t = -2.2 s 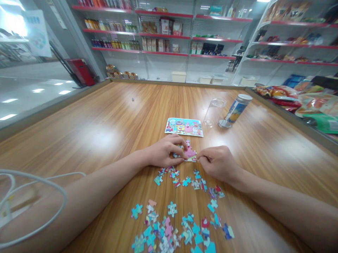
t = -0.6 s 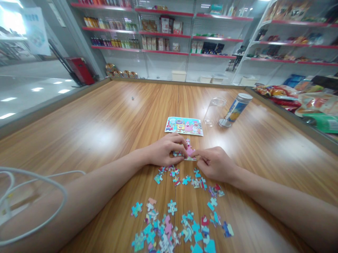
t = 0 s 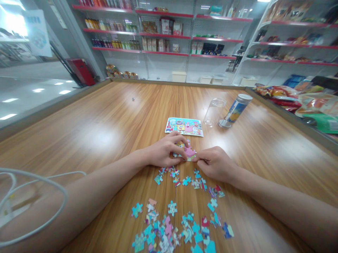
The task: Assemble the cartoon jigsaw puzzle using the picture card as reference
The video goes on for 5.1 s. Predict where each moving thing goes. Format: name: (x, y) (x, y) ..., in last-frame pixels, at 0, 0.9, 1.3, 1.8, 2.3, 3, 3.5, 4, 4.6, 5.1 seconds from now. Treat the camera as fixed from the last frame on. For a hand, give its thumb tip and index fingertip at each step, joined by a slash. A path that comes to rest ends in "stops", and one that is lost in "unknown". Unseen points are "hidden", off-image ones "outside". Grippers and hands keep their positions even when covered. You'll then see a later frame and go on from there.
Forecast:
left hand: (183, 160)/(188, 162) (178, 145)/(180, 146) (178, 145)/(179, 146) (176, 144)/(177, 145) (175, 143)/(174, 143) (175, 143)/(175, 144) (176, 143)/(175, 144) (178, 145)/(177, 145) (179, 150)/(186, 154) (179, 150)/(186, 154)
right hand: (201, 160)/(194, 163) (193, 158)/(194, 152) (194, 158)/(194, 151) (194, 158)/(194, 151) (194, 158)/(195, 151) (194, 158)/(197, 151) (193, 159)/(196, 151) (193, 162)/(195, 153) (192, 162)/(192, 153) (192, 162)/(192, 153)

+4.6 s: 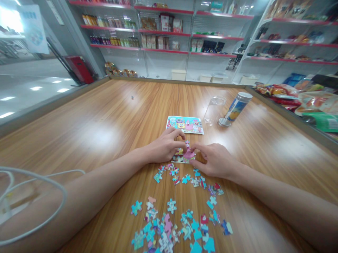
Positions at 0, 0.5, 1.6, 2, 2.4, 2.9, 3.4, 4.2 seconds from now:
left hand: (178, 148)/(186, 152) (178, 149)/(185, 152) (177, 147)/(186, 151) (181, 151)/(187, 152) (185, 167)/(187, 153) stops

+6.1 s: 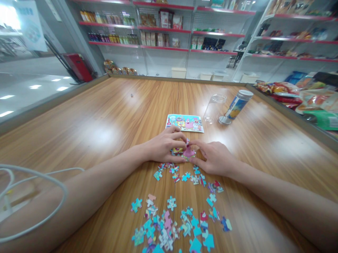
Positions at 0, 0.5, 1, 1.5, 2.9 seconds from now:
left hand: (185, 162)/(186, 152) (185, 162)/(188, 152) (184, 162)/(187, 152) (185, 163)/(186, 153) (185, 162)/(193, 144)

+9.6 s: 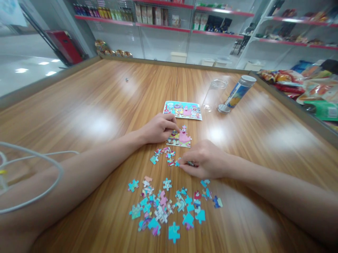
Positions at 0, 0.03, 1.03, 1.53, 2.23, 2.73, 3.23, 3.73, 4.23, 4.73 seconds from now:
pink puzzle piece: (163, 200) (163, 200) (166, 200) (171, 196) (174, 199) (173, 199) (174, 200) (174, 170) (188, 134) (185, 137)
turquoise and white puzzle piece: (167, 184) (167, 184) (167, 184) (167, 184) (167, 184) (167, 184) (167, 184) (170, 174) (174, 176) (174, 176)
right hand: (185, 165)/(190, 168) (185, 165)/(190, 169) (178, 196)/(173, 197) (174, 196)/(180, 192) (177, 196)/(178, 192) (176, 197)/(179, 192) (178, 198)/(179, 194) (179, 172)/(176, 167) (189, 138)/(191, 140) (190, 140)/(185, 138)

